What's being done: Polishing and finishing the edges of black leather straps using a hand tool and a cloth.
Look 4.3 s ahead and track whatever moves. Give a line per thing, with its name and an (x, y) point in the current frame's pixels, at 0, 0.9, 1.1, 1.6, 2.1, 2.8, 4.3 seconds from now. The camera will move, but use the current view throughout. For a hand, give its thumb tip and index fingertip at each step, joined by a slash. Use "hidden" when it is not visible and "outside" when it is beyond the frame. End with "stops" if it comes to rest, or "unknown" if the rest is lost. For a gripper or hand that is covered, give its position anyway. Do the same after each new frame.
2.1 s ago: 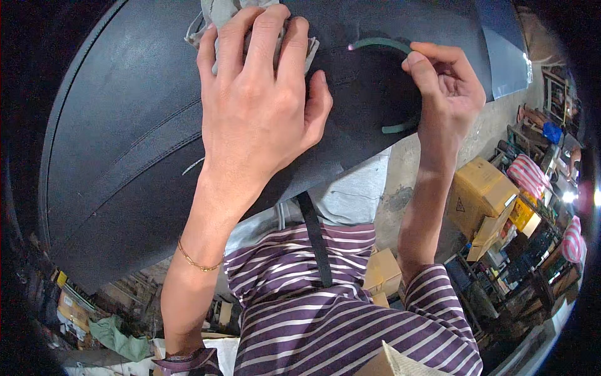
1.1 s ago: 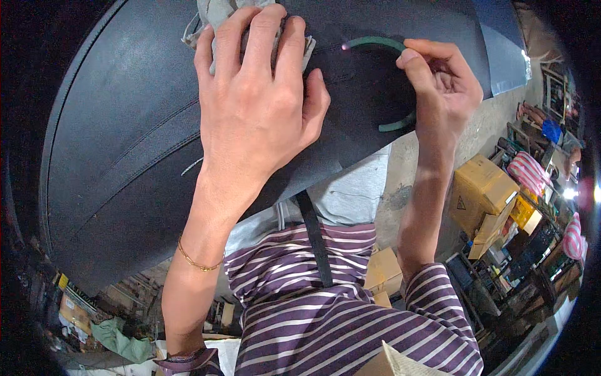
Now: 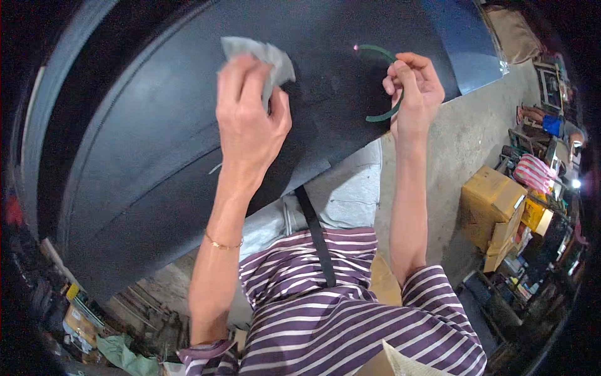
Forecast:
grey cloth rag: (261, 64) (292, 38) (249, 49) (248, 24) (245, 37) stops
curved green incense coil piece with glowing tip: (400, 80) (401, 62) (404, 52) stops
left hand: (271, 91)/(263, 62) (282, 35)/(284, 35) (249, 49)/(249, 38) (267, 29)/(254, 14) (312, 97)/(317, 68) (310, 100)/(323, 84) (312, 99)/(316, 74)
right hand: (395, 60)/(395, 55) (411, 52)/(412, 48) stops

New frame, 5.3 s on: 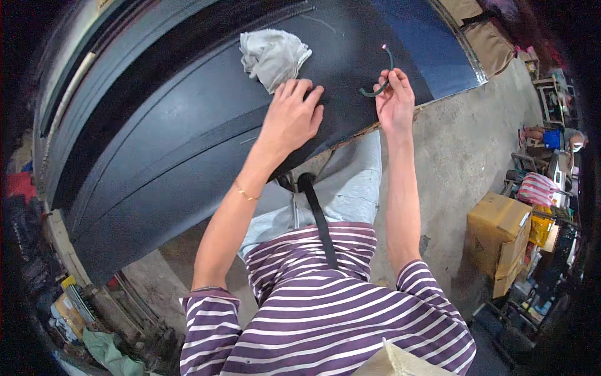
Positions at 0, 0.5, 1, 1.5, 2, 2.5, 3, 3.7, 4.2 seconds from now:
grey cloth rag: (273, 57) (273, 57) (273, 57) (273, 57) (273, 57) (273, 57) (273, 57) (312, 86) (313, 84)
curved green incense coil piece with glowing tip: (390, 75) (359, 88) (355, 91) (354, 91) (355, 92) (355, 89) (359, 85) (403, 78) (400, 68)
left hand: (319, 106)/(323, 89) (296, 100)/(295, 82) (296, 100)/(295, 82) (298, 99)/(299, 79) (297, 99)/(298, 81) (298, 99)/(299, 80) (298, 98)/(299, 75) (318, 114)/(324, 98) (322, 108)/(325, 89)
right hand: (393, 74)/(393, 69) (361, 87)/(364, 82) (360, 90)/(362, 87) (361, 91)/(363, 88) (360, 92)/(363, 88) (362, 90)/(364, 86) (371, 83)/(373, 81) (401, 81)/(405, 77) (397, 79)/(393, 70)

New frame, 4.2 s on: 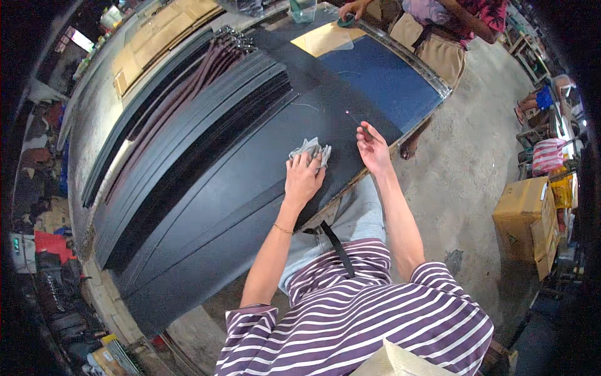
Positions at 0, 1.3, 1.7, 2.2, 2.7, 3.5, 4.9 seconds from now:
curved green incense coil piece with glowing tip: (361, 126) (418, 148) (432, 117) (414, 106) (401, 108) stops
right hand: (369, 129)/(364, 123) (416, 148)/(415, 138) (424, 119)/(425, 124) (412, 109)/(413, 104) (404, 110)/(406, 106) (403, 8)/(404, 6) (351, 103)/(352, 103)

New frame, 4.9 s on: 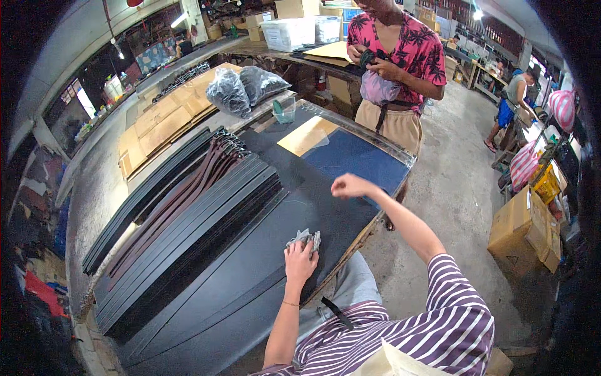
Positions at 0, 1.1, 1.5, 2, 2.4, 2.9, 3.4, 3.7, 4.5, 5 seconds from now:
grey cloth rag: (304, 241) (305, 242) (302, 240) (303, 244) (308, 234) (274, 227) stops
left hand: (316, 252)/(312, 242) (315, 254)/(311, 244) (314, 250)/(311, 240) (316, 254)/(311, 244) (304, 243)/(302, 234) (320, 252)/(317, 243) (313, 255)/(311, 244) stops
right hand: (333, 194)/(334, 193) (398, 334)/(383, 331) (401, 358)/(376, 362) (380, 343)/(366, 342) (327, 227)/(327, 224) (329, 229)/(329, 225) (323, 232)/(325, 230) (327, 232)/(329, 230) stops

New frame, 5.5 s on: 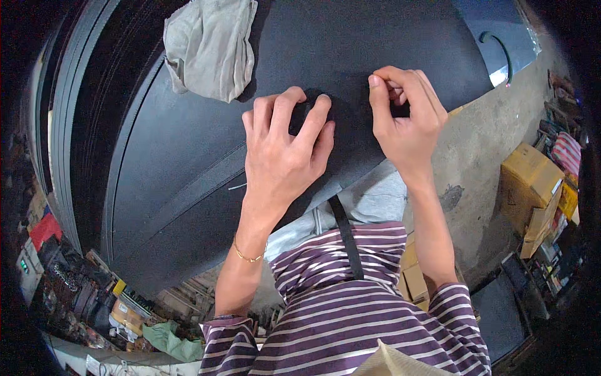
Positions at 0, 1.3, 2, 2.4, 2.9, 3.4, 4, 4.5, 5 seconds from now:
grey cloth rag: (210, 47) (210, 47) (209, 34) (335, 33) (502, 54) (478, 74) (476, 70) stops
curved green incense coil piece with glowing tip: (502, 47) (500, 47) (515, 99) (491, 97) (497, 170) (517, 231) (547, 230) (559, 257) (557, 257)
left hand: (321, 125)/(325, 100) (321, 117)/(322, 94) (214, 38)/(199, 22) (347, 54)/(333, 21) (489, 53)/(502, 51) (463, 81)/(474, 77) (463, 81)/(469, 76) stops
right hand: (375, 77)/(382, 77) (497, 44)/(500, 42) (512, 105)/(506, 95) (490, 108)/(486, 100) (495, 177)/(495, 170) (516, 237)/(522, 234) (552, 235)/(558, 219) (559, 262)/(567, 249) (555, 261)/(564, 257)

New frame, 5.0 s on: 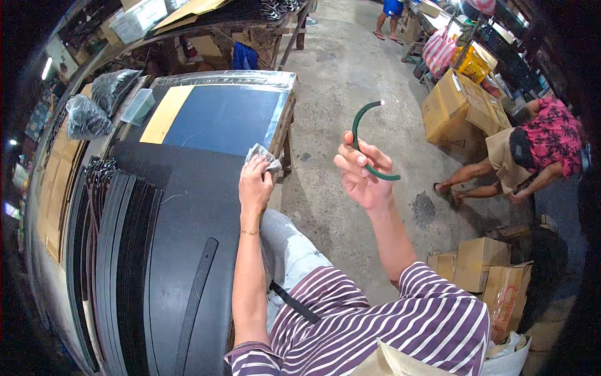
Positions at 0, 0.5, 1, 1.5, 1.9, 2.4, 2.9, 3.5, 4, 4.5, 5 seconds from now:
grey cloth rag: (262, 159) (262, 160) (210, 259) (186, 298) (186, 298) (186, 298) (186, 298) (189, 294) stops
curved green incense coil piece with glowing tip: (356, 143) (352, 150) (332, 152) (249, 199) (227, 205) (230, 211) (227, 222) stops
left hand: (266, 171)/(268, 163) (266, 170)/(268, 163) (205, 262)/(203, 257) (215, 263)/(204, 254) (222, 255)/(212, 243) (220, 257)/(210, 246) (208, 274)/(198, 265) (196, 295)/(186, 288) (195, 295)/(186, 287) unknown
right hand: (365, 144)/(348, 135) (363, 151)/(345, 144) (335, 155)/(324, 148) (243, 193)/(239, 195) (218, 202)/(219, 196) (218, 207)/(218, 204) (217, 220)/(217, 216) stops

